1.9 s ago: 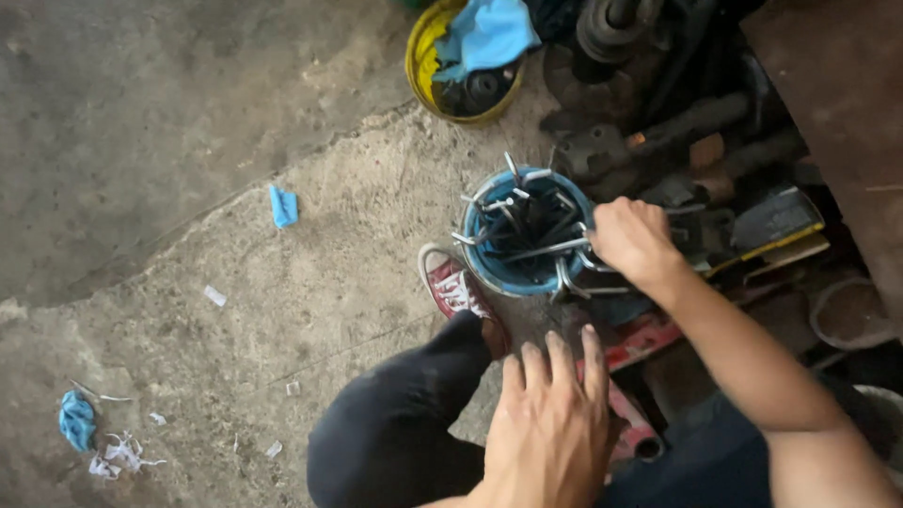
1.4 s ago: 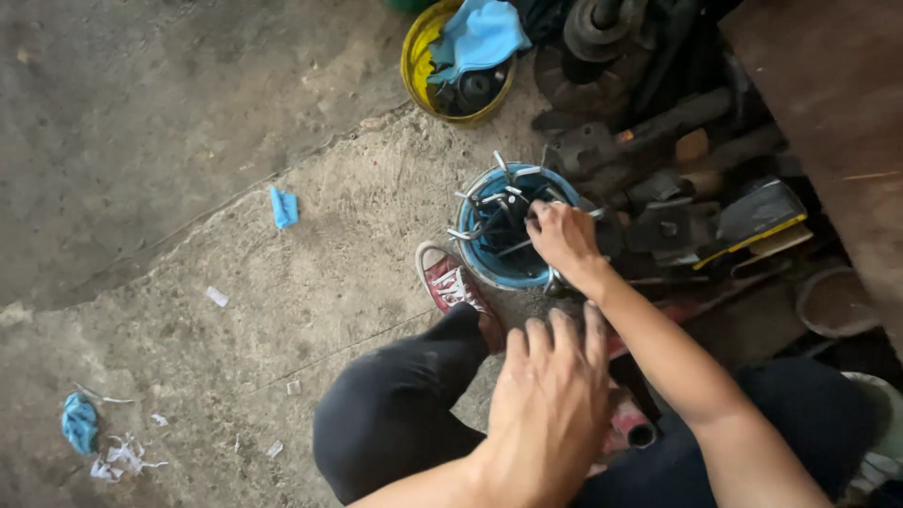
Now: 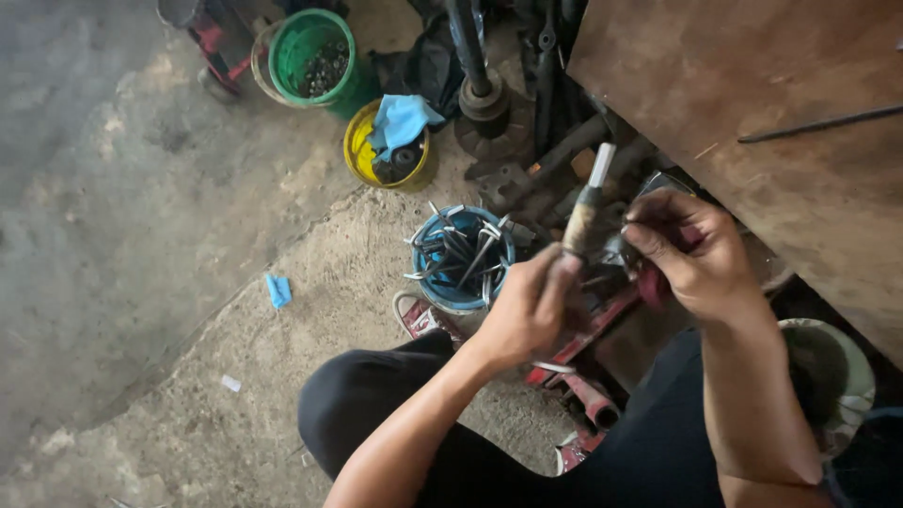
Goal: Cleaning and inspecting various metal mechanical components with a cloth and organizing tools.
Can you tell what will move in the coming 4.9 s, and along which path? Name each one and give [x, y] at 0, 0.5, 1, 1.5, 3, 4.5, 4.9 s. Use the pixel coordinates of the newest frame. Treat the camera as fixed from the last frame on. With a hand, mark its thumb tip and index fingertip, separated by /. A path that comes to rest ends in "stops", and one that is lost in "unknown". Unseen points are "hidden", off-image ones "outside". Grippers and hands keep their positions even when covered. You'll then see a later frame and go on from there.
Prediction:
maroon cleaning rag: [655, 275] [681, 223] [528, 235] [596, 192] [583, 239] [498, 303] [494, 308]
large L-shaped hex key with wrapped grip: [570, 257] [532, 283] [521, 292] [548, 293] [570, 215] [443, 249] [433, 270]
left hand: [573, 262]/[574, 276] [519, 253]/[531, 306] [510, 258]/[528, 293] [543, 264]/[537, 320] [542, 226]/[559, 208] [395, 186]/[415, 179] [341, 205]/[394, 226]
right hand: [631, 229]/[632, 220] [671, 211]/[694, 179] [529, 265]/[515, 211] [639, 194]/[613, 163] [553, 249]/[540, 219] [489, 306]/[477, 305] [489, 309]/[470, 300]

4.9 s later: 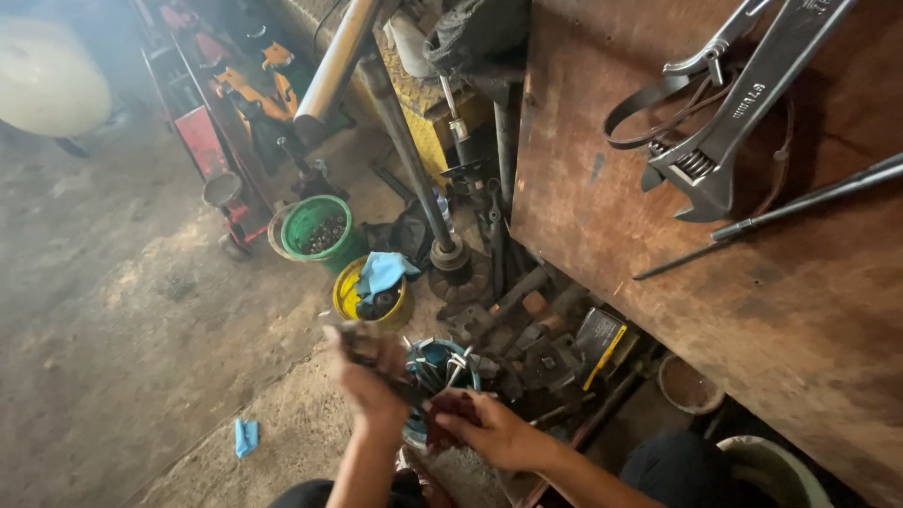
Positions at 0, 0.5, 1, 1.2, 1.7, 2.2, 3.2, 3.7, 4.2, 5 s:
maroon cleaning rag: [447, 418] [454, 418] [450, 505] [454, 462] [555, 366] [519, 320] [508, 336] [489, 317] hidden hidden
large L-shaped hex key with wrapped grip: [392, 381] [389, 383] [410, 409] [389, 387] [471, 364] [459, 337] [475, 342] hidden hidden hidden
left hand: [321, 327]/[360, 343] [293, 347]/[327, 349] [382, 305]/[395, 338] [323, 308]/[366, 313] [452, 328]/[458, 332] [447, 315]/[448, 305] [446, 321]/[458, 313] [445, 323]/[460, 315] [448, 322]/[460, 316] [465, 330]/[476, 323]
right hand: [442, 418]/[428, 411] [438, 422]/[432, 416] outside [455, 472]/[437, 469] [536, 359]/[538, 370] [504, 318]/[503, 336] [498, 326]/[492, 326] [482, 318]/[472, 316] [460, 350]/[463, 346] [459, 404]/[466, 396]

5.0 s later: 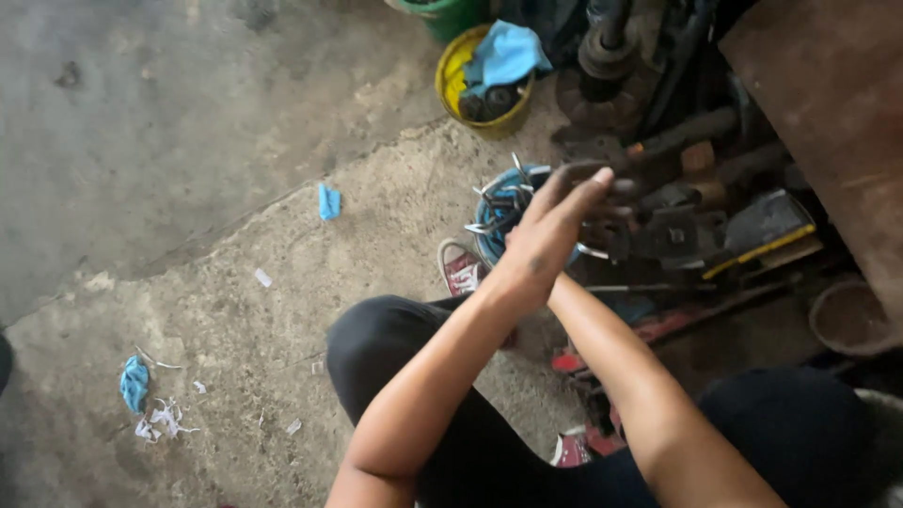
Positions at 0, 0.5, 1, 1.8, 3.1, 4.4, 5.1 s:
maroon cleaning rag: hidden hidden [599, 184] [698, 192] [638, 225] [617, 220] [651, 233]
thin dark hex key: hidden hidden hidden [620, 191] [595, 201] stops
left hand: [597, 179]/[608, 171] [596, 171]/[617, 166] [565, 145]/[580, 138] [624, 207]/[628, 197] [577, 157]/[582, 137] [598, 175]/[594, 164] [561, 151]/[564, 132]
right hand: [518, 241]/[527, 234] [517, 233]/[520, 236] [570, 198]/[574, 165] [774, 176]/[720, 154] [617, 221]/[619, 225] [606, 206]/[606, 198] [630, 225]/[660, 180]

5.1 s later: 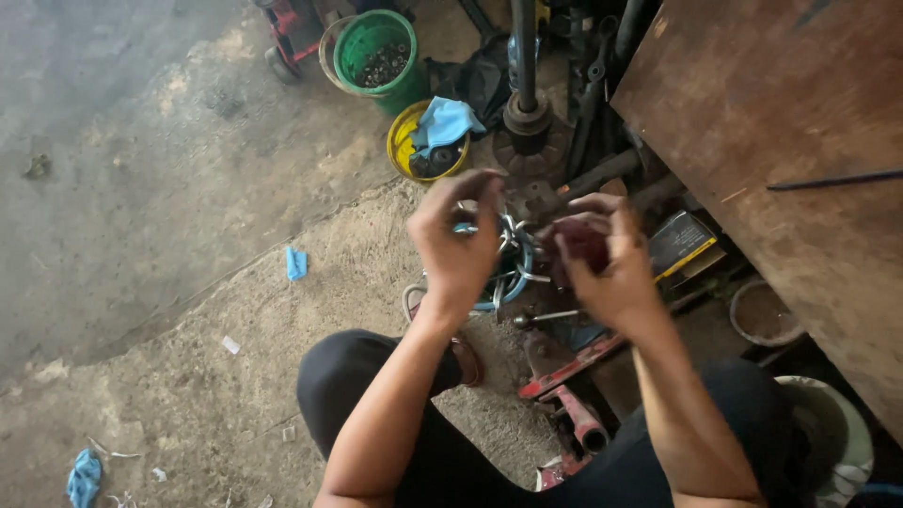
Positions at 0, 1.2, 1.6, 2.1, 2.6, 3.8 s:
maroon cleaning rag: [580, 247] hidden hidden [644, 193] [674, 183] hidden
long steel L-shaped hex key: hidden [518, 239] [523, 238] [576, 160] [616, 156] [604, 235]
left hand: [493, 186]/[492, 171] [512, 243]/[492, 222] [514, 245]/[493, 215] [560, 193]/[549, 151] [587, 200]/[585, 198] [595, 229]/[568, 192]
right hand: [563, 243]/[578, 204] [527, 248]/[525, 241] [517, 251]/[513, 243] [611, 167]/[617, 163] [666, 191]/[720, 147] [652, 212]/[662, 227]

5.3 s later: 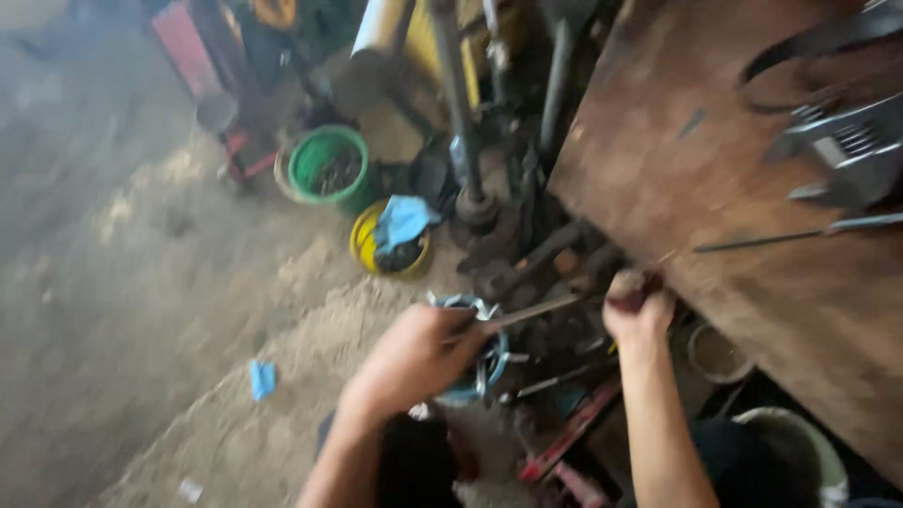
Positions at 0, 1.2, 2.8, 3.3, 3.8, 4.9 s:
maroon cleaning rag: [635, 292] [587, 390] hidden hidden hidden hidden
left hand: [489, 333]/[478, 337] [452, 287]/[426, 269] unknown
right hand: [663, 264]/[650, 275] [606, 349]/[592, 354] unknown

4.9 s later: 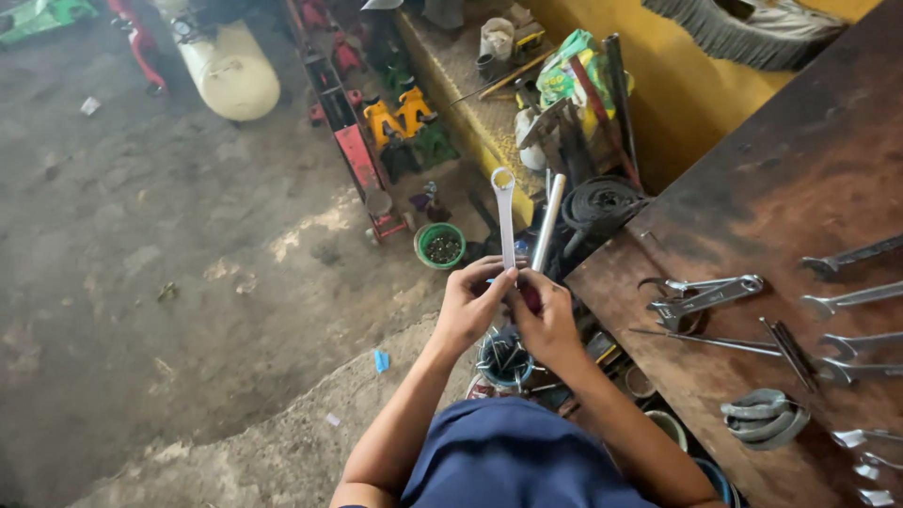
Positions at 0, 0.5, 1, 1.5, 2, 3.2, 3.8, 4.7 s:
maroon cleaning rag: [528, 295] [531, 278] [535, 260] [539, 243] [519, 225] [572, 235] [537, 262] [510, 251]
large silver combination wrench: [506, 240] [539, 230] [527, 268] [512, 247] [524, 270] [551, 272] [555, 275] [519, 263]
left hand: [511, 273]/[520, 268] [501, 284]/[519, 275] [523, 338]/[535, 321] [508, 295]/[519, 314] [517, 307]/[527, 327] [540, 320]/[544, 342] [544, 319]/[550, 340] [517, 308]/[529, 321]
right hand: [508, 288]/[509, 282] [563, 226]/[551, 205] [547, 249]/[522, 244] [529, 241]/[523, 223] [524, 233]/[510, 221] [584, 217]/[569, 210] [561, 223]/[545, 223] [524, 244]/[510, 225]

